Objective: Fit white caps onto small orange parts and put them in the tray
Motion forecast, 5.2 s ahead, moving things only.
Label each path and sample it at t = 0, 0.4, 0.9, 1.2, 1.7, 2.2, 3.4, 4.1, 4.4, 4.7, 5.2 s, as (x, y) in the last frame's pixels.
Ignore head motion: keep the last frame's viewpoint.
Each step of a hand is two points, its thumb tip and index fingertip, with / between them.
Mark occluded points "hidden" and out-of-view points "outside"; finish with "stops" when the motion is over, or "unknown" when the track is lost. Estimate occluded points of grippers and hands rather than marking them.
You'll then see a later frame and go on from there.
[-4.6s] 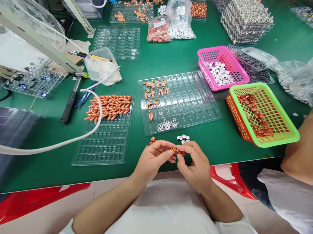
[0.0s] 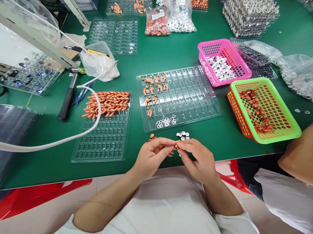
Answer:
small orange plastic part: (176, 145) (176, 144) (175, 143) (174, 145) (175, 147) (175, 150) (175, 153) (175, 154) (177, 149) (173, 146) (174, 147)
left hand: (174, 148)/(175, 145) (174, 148)/(176, 145) (174, 147)/(177, 143) (176, 148)/(176, 145) (175, 150)/(174, 147) (173, 151)/(174, 151) (169, 150)/(171, 156) (169, 153)/(172, 159) (178, 155)/(177, 147) (172, 149)/(175, 144) (172, 150)/(180, 143)

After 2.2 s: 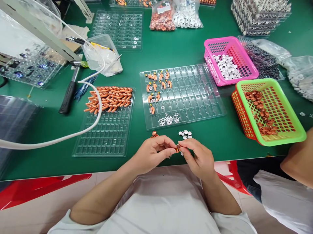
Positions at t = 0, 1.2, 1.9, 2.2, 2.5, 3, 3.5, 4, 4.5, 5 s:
left hand: (176, 149)/(176, 149) (172, 149)/(174, 154) (172, 151)/(175, 157) (180, 154)/(180, 145) (175, 147)/(178, 143) (175, 148)/(184, 142) (176, 146)/(181, 142) (178, 147)/(179, 141) (178, 149)/(180, 146) (178, 146)/(180, 145)

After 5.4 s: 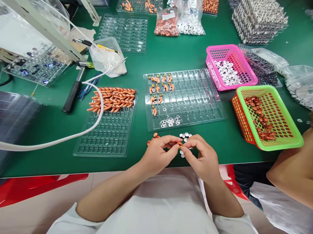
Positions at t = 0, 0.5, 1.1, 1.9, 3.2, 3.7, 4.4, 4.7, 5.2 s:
small orange plastic part: (180, 145) (181, 144) (179, 146) (179, 145) (179, 146) (180, 150) (181, 152) (180, 148) (182, 147)
left hand: (180, 145)/(183, 143) (179, 147)/(183, 140) (180, 149)/(183, 145) (181, 145)/(182, 144) (180, 145)/(180, 143) (181, 150)/(183, 148) (178, 154)/(184, 152) (177, 149)/(181, 147) (179, 147)/(182, 145)
right hand: (184, 147)/(184, 151) (185, 146)/(184, 148) (183, 145)/(184, 149) (183, 151)/(179, 144) (184, 151)/(180, 146) (185, 150)/(182, 148) (185, 152)/(184, 153) (185, 149)/(182, 146) (183, 152)/(183, 146)

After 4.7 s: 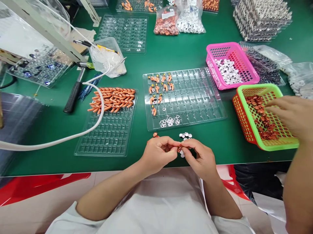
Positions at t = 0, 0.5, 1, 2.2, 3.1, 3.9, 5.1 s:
left hand: (176, 149)/(181, 147) (178, 147)/(182, 145) (179, 146)/(184, 143) (180, 153)/(182, 150) (176, 154)/(182, 155) (176, 156)/(183, 156) (172, 154)/(181, 155)
right hand: (185, 149)/(182, 146) (183, 152)/(182, 146) (182, 149)/(180, 145) (184, 153)/(182, 149) (183, 156)/(182, 151) stops

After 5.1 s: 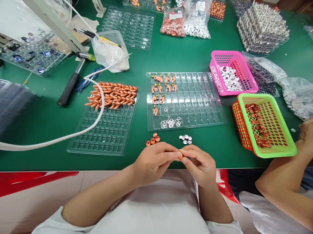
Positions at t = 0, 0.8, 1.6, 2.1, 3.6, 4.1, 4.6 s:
left hand: (173, 157)/(183, 158) (173, 155)/(180, 156) (177, 155)/(184, 154) (180, 152)/(184, 150) (186, 154)/(183, 150) (184, 161)/(182, 153) (186, 160)/(183, 153)
right hand: (183, 159)/(180, 153) (182, 158)/(179, 151) (184, 156)/(182, 151) (187, 155)/(182, 152) (184, 155)/(183, 148) (184, 157)/(183, 151) (185, 156)/(184, 152)

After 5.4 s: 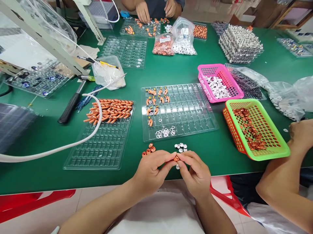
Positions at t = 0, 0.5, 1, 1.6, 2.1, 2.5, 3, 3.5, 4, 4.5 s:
left hand: (175, 161)/(182, 157) (173, 165)/(181, 158) (175, 165)/(181, 163) (173, 165)/(179, 164) (172, 166)/(178, 165) (172, 164)/(181, 158) (173, 160)/(179, 157) (171, 164)/(182, 157) stops

